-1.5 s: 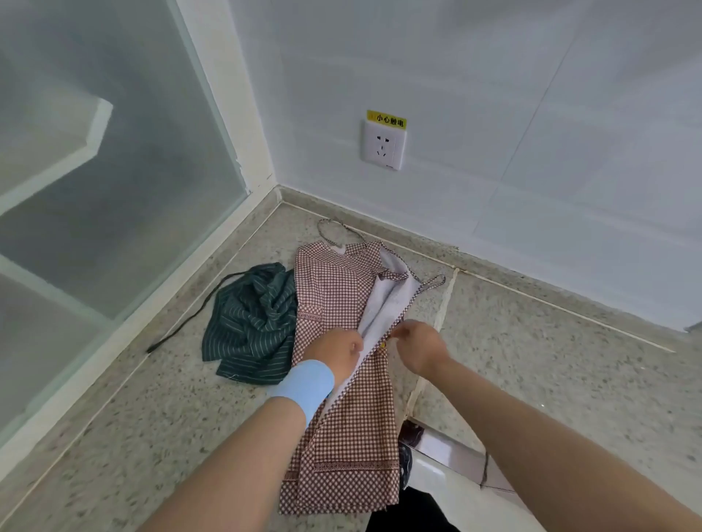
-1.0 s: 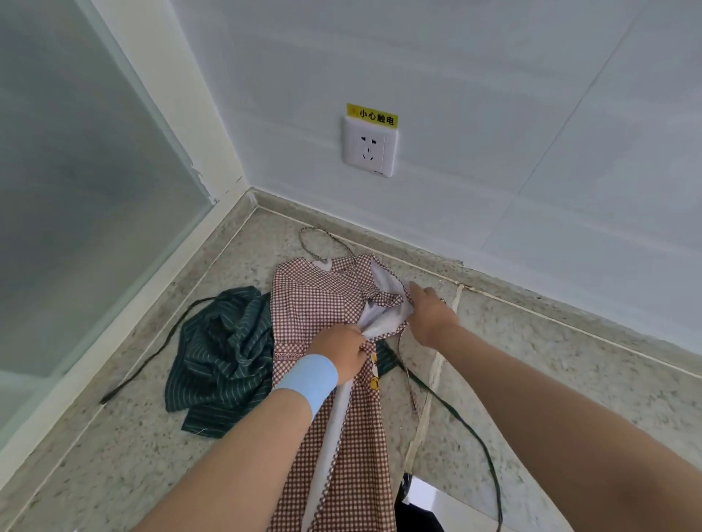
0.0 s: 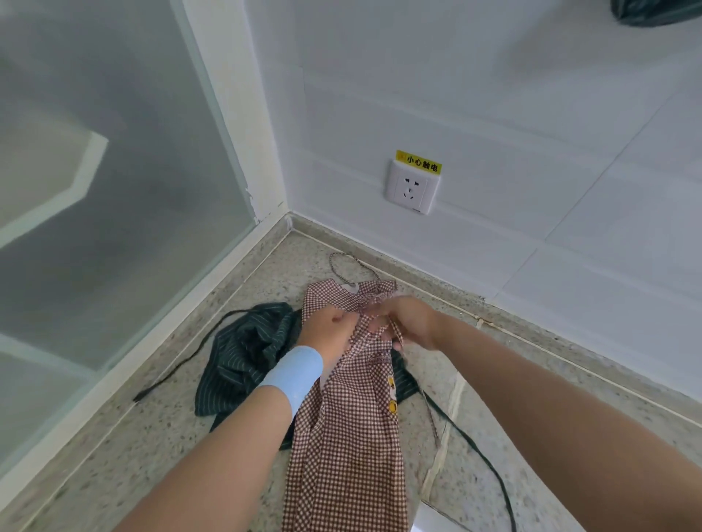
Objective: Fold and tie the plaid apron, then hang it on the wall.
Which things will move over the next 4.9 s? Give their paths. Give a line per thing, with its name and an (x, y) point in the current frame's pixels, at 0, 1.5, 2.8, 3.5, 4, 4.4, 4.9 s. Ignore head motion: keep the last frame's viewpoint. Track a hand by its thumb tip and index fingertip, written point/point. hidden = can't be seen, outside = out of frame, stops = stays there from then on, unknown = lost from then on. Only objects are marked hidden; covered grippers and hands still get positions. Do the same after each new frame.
red-and-white plaid apron: (351, 406) (349, 376) (348, 445) (375, 484) (387, 430) (384, 397) (380, 391)
left hand: (354, 315)/(354, 324) (329, 298)/(337, 287) outside/(336, 519) outside/(347, 528) (347, 378)/(348, 381) (363, 363)/(369, 356) (364, 414)/(375, 403)
right hand: (376, 316)/(370, 319) (373, 298)/(373, 279) outside (434, 503)/(419, 494) (423, 364)/(419, 383) (410, 332)/(406, 333) (414, 423)/(406, 389)

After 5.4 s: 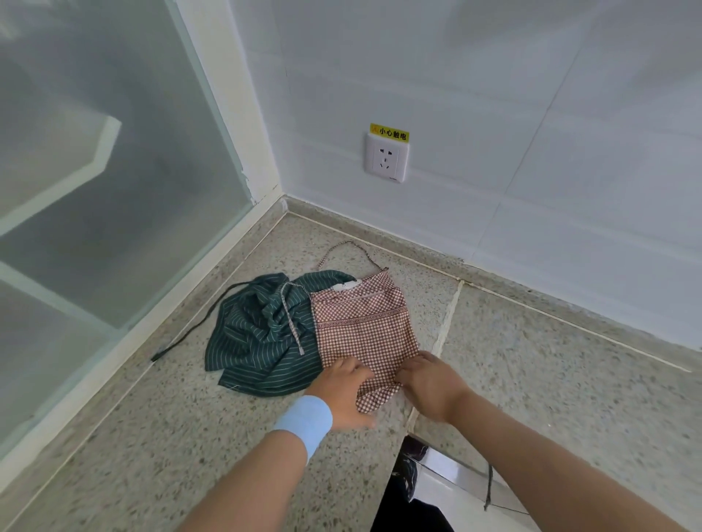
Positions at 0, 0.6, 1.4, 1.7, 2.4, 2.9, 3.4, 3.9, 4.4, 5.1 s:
red-and-white plaid apron: (364, 338) (387, 391) (385, 385) (389, 375) (391, 374) (390, 371) (391, 369) (384, 361) (393, 357) (415, 212)
left hand: (374, 418)/(373, 372) (354, 365)/(347, 368) (368, 396)/(365, 357) (360, 408)/(377, 391) (370, 382)/(360, 385) (358, 371)/(366, 348) (380, 396)/(372, 372) (359, 357)/(356, 349) (378, 371)/(382, 348) (407, 231)/(422, 221)
right hand: (406, 386)/(402, 386) (408, 352)/(404, 350) (401, 388)/(405, 357) (402, 422)/(404, 396) (412, 366)/(416, 368) (421, 362)/(414, 344) (412, 382)/(409, 371) (419, 354)/(414, 341) (416, 365)/(403, 351) (465, 170)/(449, 137)

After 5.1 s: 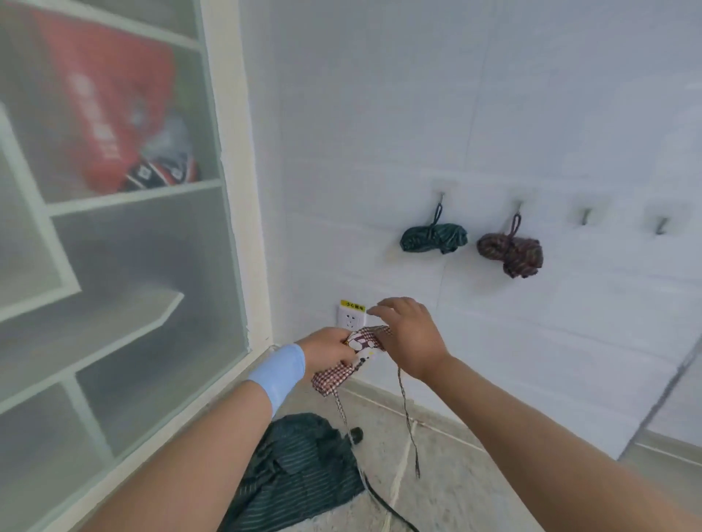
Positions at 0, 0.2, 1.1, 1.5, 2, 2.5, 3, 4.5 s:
red-and-white plaid apron: (358, 351) (357, 298) (530, 48) (581, 74) (538, 129) (447, 201) (424, 309) (313, 419)
left hand: (352, 360)/(362, 356) (358, 305)/(371, 297) outside/(529, 39) (582, 49)/(574, 66) (559, 110)/(545, 123) (454, 222)/(435, 186) (413, 320)/(419, 310) (310, 394)/(308, 416)
right hand: (382, 330)/(373, 314) (399, 285)/(377, 258) (545, 18)/outside (597, 60)/(577, 39) (554, 73)/(530, 107) (475, 223)/(478, 242) (421, 271)/(418, 274) (314, 380)/(331, 391)

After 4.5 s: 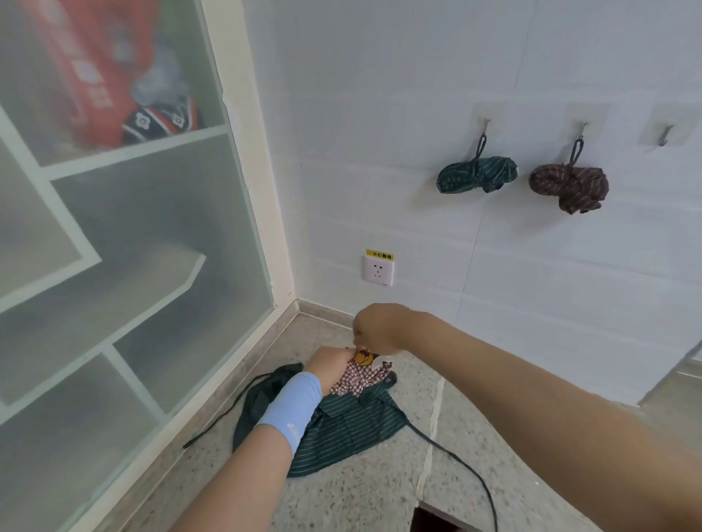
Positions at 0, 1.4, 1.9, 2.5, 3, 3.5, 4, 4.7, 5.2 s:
red-and-white plaid apron: (362, 374) (373, 461) (385, 474) (387, 479) (385, 480) (387, 469) (379, 464) (378, 464) (373, 456)
left hand: (354, 350)/(355, 371) (367, 451)/(371, 459) (379, 449)/(382, 468) (386, 457)/(389, 464) (382, 459)/(389, 453) (387, 465)/(383, 471) (362, 462)/(361, 480) (366, 457)/(363, 472) (358, 459)/(358, 471)
right hand: (359, 336)/(377, 346) (373, 459)/(372, 441) (391, 456)/(390, 457) (396, 454)/(394, 457) (393, 464)/(400, 477) (386, 461)/(387, 463) (390, 456)/(387, 460) (387, 452)/(392, 464) (386, 453)/(395, 459)

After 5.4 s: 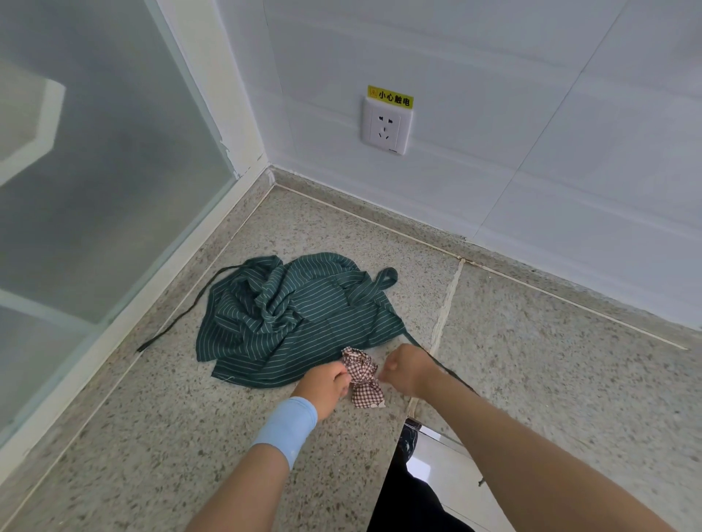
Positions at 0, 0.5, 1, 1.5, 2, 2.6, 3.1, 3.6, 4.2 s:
red-and-white plaid apron: (363, 378) (361, 369) (368, 390) (368, 377) (363, 360) (377, 377) (386, 396) stops
left hand: (346, 375)/(345, 389) (337, 368)/(338, 381) (364, 363)/(367, 366) (369, 382)/(371, 379) (374, 370)/(374, 361) (374, 369)/(370, 383) (383, 384)/(384, 382) (381, 387)/(382, 383) (384, 398)/(388, 406)
right hand: (377, 367)/(386, 374) (390, 364)/(381, 368) (371, 378)/(368, 373) (369, 374)/(373, 376) (371, 367)/(378, 371) (389, 368)/(381, 375) (384, 371)/(387, 372) (389, 393)/(386, 391) (399, 398)/(386, 398)

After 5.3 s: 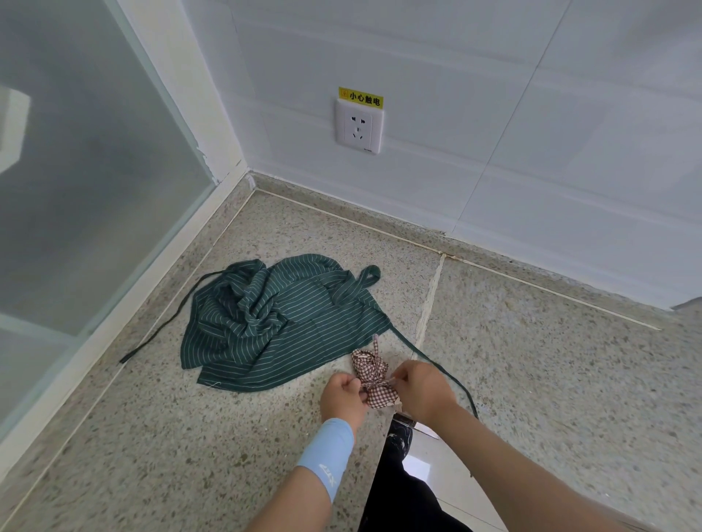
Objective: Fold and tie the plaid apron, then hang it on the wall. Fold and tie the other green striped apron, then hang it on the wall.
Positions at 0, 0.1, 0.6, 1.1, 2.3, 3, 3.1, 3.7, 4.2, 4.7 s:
red-and-white plaid apron: (374, 380) (374, 378) (376, 376) (385, 362) outside outside outside outside outside hidden
left hand: (353, 383)/(360, 383) (351, 383)/(358, 382) (348, 387)/(354, 383) (364, 363)/(366, 362) outside outside outside outside (561, 111)/(554, 99) (298, 318)/(296, 299)
right hand: (395, 378)/(394, 382) (395, 378)/(393, 384) (399, 388)/(394, 395) (386, 358)/(389, 358) outside outside outside outside (618, 108)/(586, 123) (348, 306)/(343, 302)

